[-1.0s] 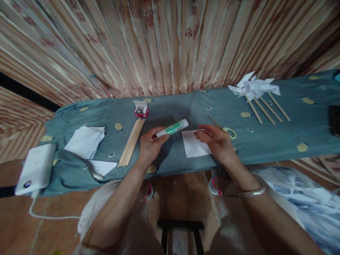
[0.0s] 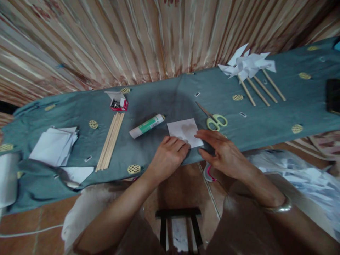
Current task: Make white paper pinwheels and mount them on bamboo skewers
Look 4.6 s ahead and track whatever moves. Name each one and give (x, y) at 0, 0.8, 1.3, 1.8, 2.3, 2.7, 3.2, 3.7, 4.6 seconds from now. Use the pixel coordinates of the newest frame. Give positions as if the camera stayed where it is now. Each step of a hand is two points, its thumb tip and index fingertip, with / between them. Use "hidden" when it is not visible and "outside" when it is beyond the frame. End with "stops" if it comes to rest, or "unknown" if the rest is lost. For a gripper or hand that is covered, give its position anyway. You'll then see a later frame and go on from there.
white paper square for a pinwheel: (185, 135) (183, 139) (185, 141) (186, 146) stops
left hand: (188, 151)/(189, 147) (189, 153)/(186, 151) (188, 152)/(186, 153) (191, 161)/(191, 156) (189, 160)/(194, 157) (190, 159)/(194, 156) (191, 158)/(195, 156) (190, 157)/(195, 156) (178, 148)/(183, 146)
right hand: (201, 148)/(194, 137) (200, 147)/(196, 146) (205, 150)/(197, 143) (197, 153)/(196, 155) (196, 149)/(195, 152) (196, 150)/(196, 152) (197, 150)/(192, 146) (198, 154)/(188, 150) (204, 143)/(197, 134)

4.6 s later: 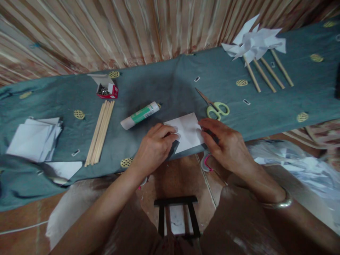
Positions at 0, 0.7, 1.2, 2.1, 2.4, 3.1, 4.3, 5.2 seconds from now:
left hand: (174, 139)/(180, 137) (184, 148)/(185, 149) (181, 154)/(183, 155) (185, 157)/(189, 152) (185, 156)/(189, 152) (186, 157)/(189, 152) (179, 150)/(183, 147) (182, 152)/(184, 149)
right hand: (203, 133)/(196, 124) (200, 147)/(193, 132) (196, 144)/(193, 146) (191, 140)/(189, 142) (191, 140)/(190, 141) (191, 141)/(185, 140) (201, 131)/(190, 124) (197, 143)/(190, 132)

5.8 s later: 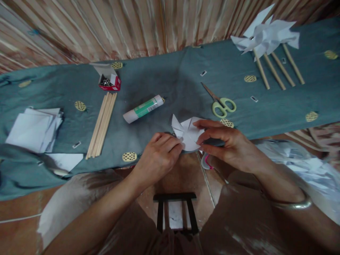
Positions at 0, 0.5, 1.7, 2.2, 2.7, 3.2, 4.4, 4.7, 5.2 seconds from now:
white paper square for a pinwheel: (186, 133) (186, 132) (185, 131) (185, 131) (185, 131) (186, 131) (189, 131) (184, 129) (173, 104)
left hand: (181, 150)/(183, 149) (183, 151)/(188, 145) (185, 151)/(189, 146) (186, 151)/(189, 147) (186, 151)/(189, 148) (186, 151)/(188, 148) (179, 142)/(184, 139) (171, 131)/(176, 116) (172, 115)/(166, 103)
right hand: (200, 146)/(198, 146) (195, 138)/(194, 141) (192, 135)/(192, 137) (193, 135)/(192, 137) (192, 136)/(188, 134) (193, 139)/(185, 138) (198, 127)/(196, 112) (195, 125)/(193, 113) (190, 101)/(194, 92)

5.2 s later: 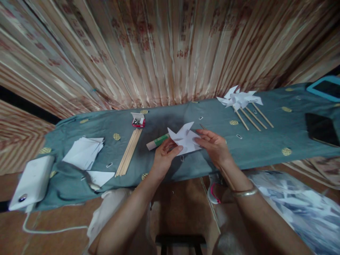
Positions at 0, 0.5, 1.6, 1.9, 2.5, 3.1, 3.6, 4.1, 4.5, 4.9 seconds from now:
white paper square for a pinwheel: (184, 140) (178, 143) (179, 144) (179, 144) (180, 144) (183, 146) stops
left hand: (184, 147)/(179, 138) (179, 144)/(177, 143) (180, 144)/(179, 144) (180, 144)/(179, 143) (183, 146)/(183, 147) stops
right hand: (194, 139)/(196, 132) (189, 142)/(190, 136) (195, 156)/(188, 148) (195, 155)/(189, 150) (193, 156)/(188, 154) (190, 151)/(186, 152) (189, 149)/(187, 150) stops

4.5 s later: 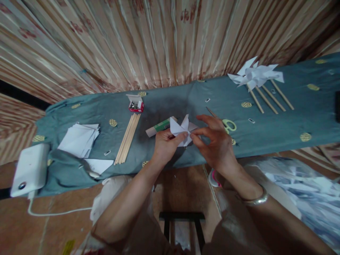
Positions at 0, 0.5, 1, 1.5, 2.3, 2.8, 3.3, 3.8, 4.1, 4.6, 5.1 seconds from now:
white paper square for a pinwheel: (186, 132) (186, 132) (188, 132) (189, 134) (189, 136) (190, 135) (184, 130) (185, 131) (185, 131) (185, 131) (172, 122)
right hand: (192, 133)/(191, 137) (191, 135)/(190, 138) (201, 126)/(198, 119) (190, 138)/(194, 124) (189, 137)/(193, 124) (188, 137)/(193, 124) (190, 135)/(189, 123) (188, 137)/(189, 126) (188, 138)/(189, 126) (187, 139)/(188, 127) (217, 113)/(215, 112)

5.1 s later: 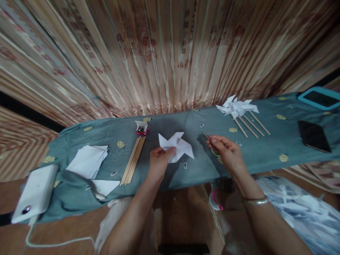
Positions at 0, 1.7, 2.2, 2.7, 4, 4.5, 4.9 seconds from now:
white paper square for a pinwheel: (176, 147) (131, 136) (125, 134) (129, 134) (130, 135) (130, 135) (126, 136)
left hand: (177, 148)/(175, 148) (134, 136)/(133, 138) (127, 133)/(126, 138) (131, 134)/(131, 138) (131, 135)/(132, 139) (132, 136)/(131, 140) (128, 136)/(128, 140)
right hand: (210, 139)/(209, 138) (135, 131)/(135, 125) unknown

